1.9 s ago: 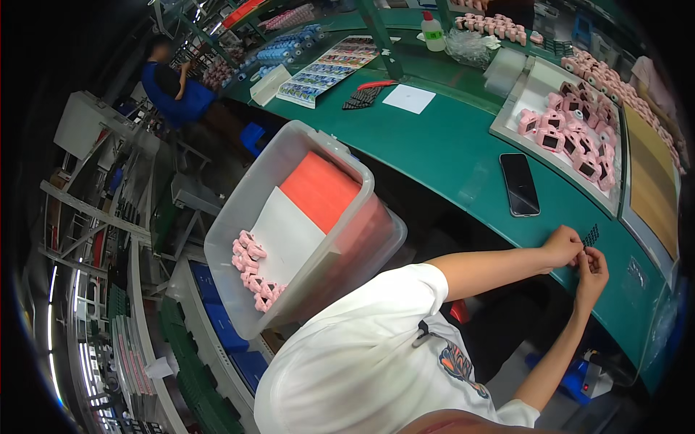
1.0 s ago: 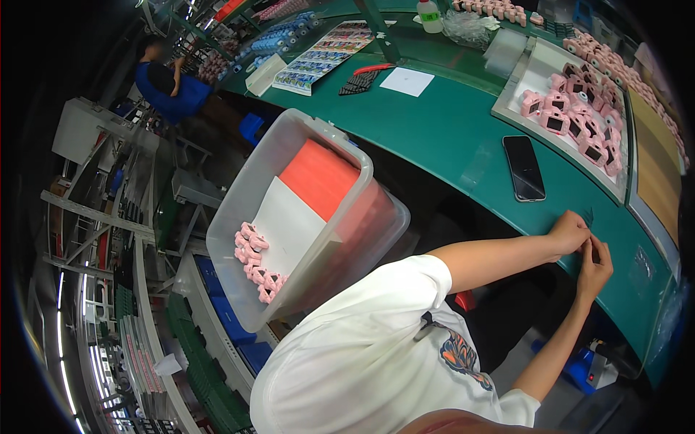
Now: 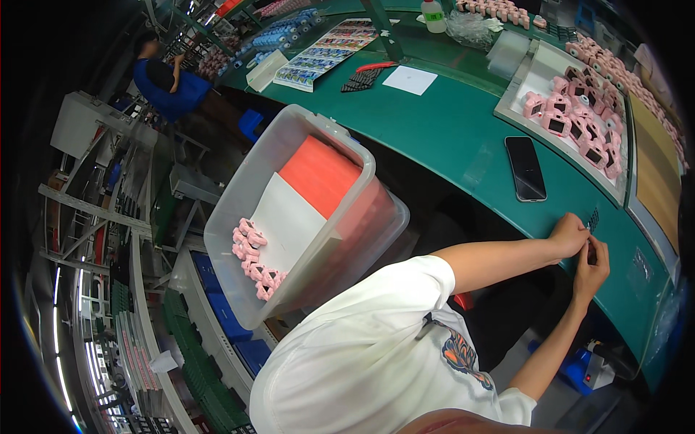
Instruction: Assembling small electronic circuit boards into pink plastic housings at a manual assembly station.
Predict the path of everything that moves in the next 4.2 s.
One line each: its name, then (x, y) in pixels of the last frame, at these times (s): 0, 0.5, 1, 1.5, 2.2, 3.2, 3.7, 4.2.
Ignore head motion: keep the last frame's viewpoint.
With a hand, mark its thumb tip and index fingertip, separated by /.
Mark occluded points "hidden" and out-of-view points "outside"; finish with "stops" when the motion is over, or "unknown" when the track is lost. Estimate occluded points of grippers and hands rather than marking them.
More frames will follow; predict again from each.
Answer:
clear sheet of small black lens covers: (593, 220) (594, 221) (592, 184) stops
pink toy camera: hidden hidden hidden (264, 245) (327, 191) (572, 319) (574, 320) (554, 318)
small black lens cover: hidden hidden hidden hidden hidden (539, 412) (540, 408) (570, 340)
left hand: (581, 235)/(579, 246) (586, 236)/(580, 246) (413, 224)/(414, 217) (277, 246)/(268, 250) (317, 201)/(313, 183) (583, 310)/(580, 316) (586, 309)/(583, 315) (569, 301)/(566, 315)
right hand: (587, 240)/(588, 236) (589, 244)/(590, 240) (594, 249)/(594, 246) (603, 254)/(605, 251) (608, 281)/(609, 277) (535, 412)/(539, 412) (536, 408)/(540, 407) (567, 349)/(572, 345)

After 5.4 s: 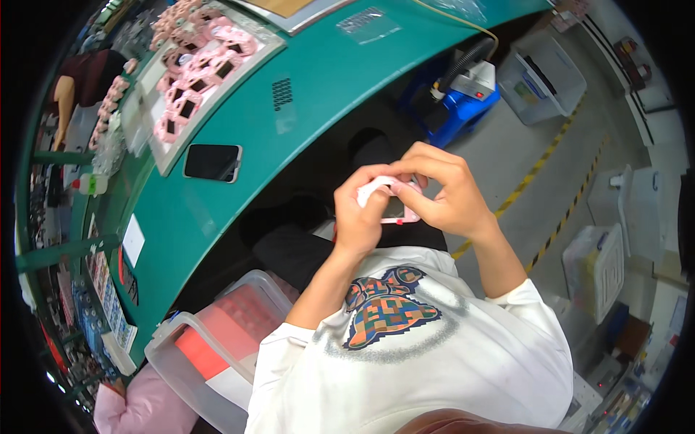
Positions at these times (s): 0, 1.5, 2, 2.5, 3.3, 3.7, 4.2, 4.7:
pink toy camera: (389, 200) (230, 38) hidden hidden hidden hidden hidden hidden
pink toy camera: hidden hidden outside (243, 417) (301, 319) (440, 215) (429, 128) (442, 108)
left hand: (384, 194)/(396, 174) (266, 419)/(263, 414) (319, 425)/(317, 432) (240, 414)/(245, 416) (310, 318)/(297, 308) (426, 221)/(418, 218) (330, 239)/(328, 236) (327, 233)/(327, 230)
right hand: (402, 192)/(398, 184) (212, 68)/(219, 57) (321, 37)/(314, 33) (415, 101)/(409, 90) (376, 230)/(349, 226) (450, 192)/(424, 191) (447, 123)/(432, 118) (451, 110)/(442, 104)

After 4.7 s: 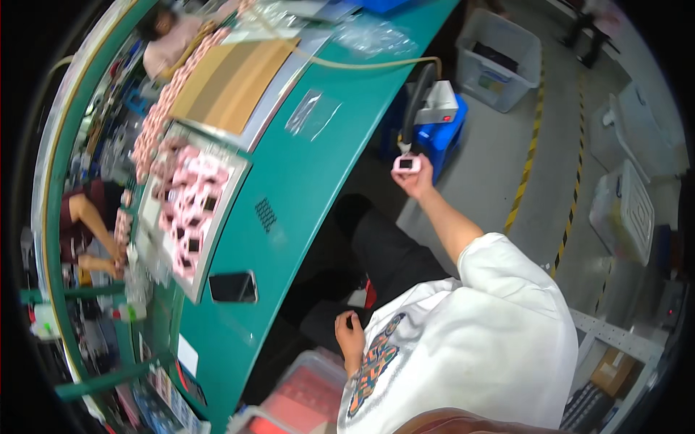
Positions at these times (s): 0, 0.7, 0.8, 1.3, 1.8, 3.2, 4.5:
clear sheet of small black lens covers: (266, 215) (266, 215) (266, 215) (266, 215) (281, 242) (289, 281) (275, 248)
pink toy camera: (407, 164) (394, 175) (391, 186) (351, 320) (330, 351) (324, 307) (301, 278)
left hand: (355, 322)/(354, 319) (356, 324)/(355, 322) (356, 325)/(355, 323) (360, 322)/(361, 310) (330, 354)/(324, 331) (300, 286)/(305, 279) (281, 262)/(293, 259)
right hand: (417, 159)/(406, 158) (406, 167)/(396, 166) (401, 173)/(390, 176) (354, 315)/(341, 313) (297, 256)/(280, 244) (307, 281)/(303, 281) (291, 256)/(290, 255)

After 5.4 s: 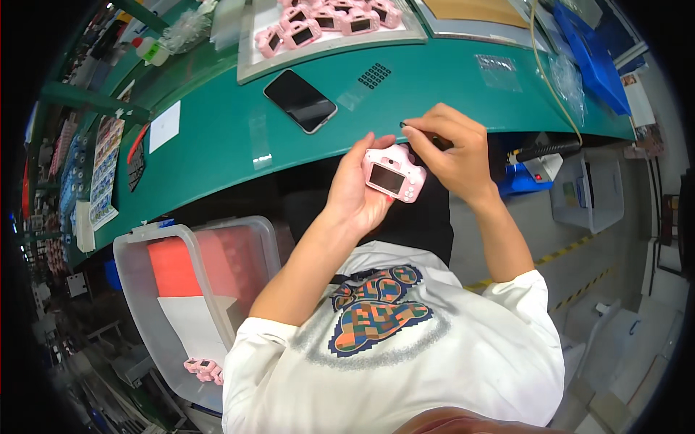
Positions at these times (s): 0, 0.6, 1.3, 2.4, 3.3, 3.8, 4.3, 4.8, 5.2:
clear sheet of small black lens covers: (374, 77) (374, 77) (374, 77) (374, 77) (374, 77) (374, 77) (374, 77) (395, 108) (390, 126)
pink toy camera: (393, 174) (388, 173) (393, 175) (372, 168) (413, 19) (421, 16) hidden hidden hidden
small black lens cover: (403, 125) (400, 158) (400, 154) hidden hidden hidden hidden hidden hidden
left hand: (368, 137)/(392, 140) (384, 167)/(393, 141) (399, 167)/(396, 137) (359, 158)/(350, 149) unknown
right hand: (414, 137)/(411, 131) (418, 163)/(415, 159) (421, 161)/(422, 160) (380, 157)/(380, 150) (409, 25)/(416, 17) (418, 19)/(419, 9) (403, 83)/(398, 66) (409, 134)/(401, 116) (403, 157)/(396, 144)

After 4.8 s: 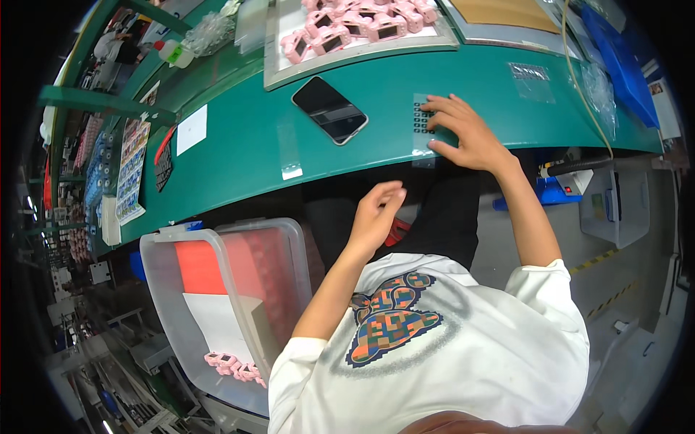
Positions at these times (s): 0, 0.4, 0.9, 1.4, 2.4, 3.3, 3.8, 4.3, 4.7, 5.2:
clear sheet of small black lens covers: (424, 122) (417, 140) (417, 143) (423, 99) (401, 68) stops
pink toy camera: hidden hidden hidden hidden (244, 369) (244, 260) (501, 173) (512, 172) (509, 189) (497, 199)
small black lens cover: hidden hidden (419, 157) (432, 124) hidden (504, 132) (561, 252) (549, 230) (538, 211) (513, 189)
left hand: (400, 195)/(402, 190) (411, 162)/(419, 162) (410, 158)/(419, 158) (419, 123)/(427, 127) (249, 363)/(249, 371) (240, 274)/(234, 252) (507, 158)/(507, 162) (515, 155)/(516, 163) (508, 168)/(516, 177) (495, 192)/(512, 184)
right hand: (437, 144)/(430, 126) (431, 168)/(424, 155) (428, 168)/(424, 159) (442, 130)/(439, 123) (520, 111)/(519, 105) (505, 137)/(503, 130) (557, 255)/(561, 250) unknown

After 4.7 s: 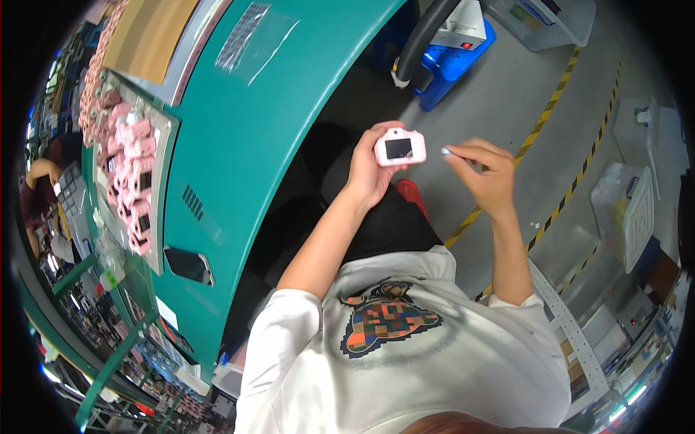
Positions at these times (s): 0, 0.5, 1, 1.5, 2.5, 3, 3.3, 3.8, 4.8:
pink toy camera: (400, 148) (354, 239) (342, 257) (321, 269) (169, 187) hidden hidden hidden hidden
pink toy camera: hidden hidden hidden hidden hidden hidden (357, 410) (358, 401) (275, 413)
small black lens cover: (445, 151) (349, 235) hidden hidden hidden hidden hidden hidden hidden
left hand: (379, 130)/(399, 126) (344, 239)/(359, 205) (338, 249)/(349, 219) (320, 265)/(321, 234) (294, 390)/(286, 384) (340, 402)/(333, 406) (356, 393)/(355, 403) (348, 395)/(349, 400) (274, 416)/(267, 409)
right hand: (455, 160)/(453, 149) (366, 236)/(357, 240) (354, 251)/(344, 251) (330, 265)/(318, 262) (177, 191)/(164, 192) (163, 164)/(152, 167) (165, 132)/(148, 126) (191, 125)/(163, 97) (215, 176)/(183, 173)

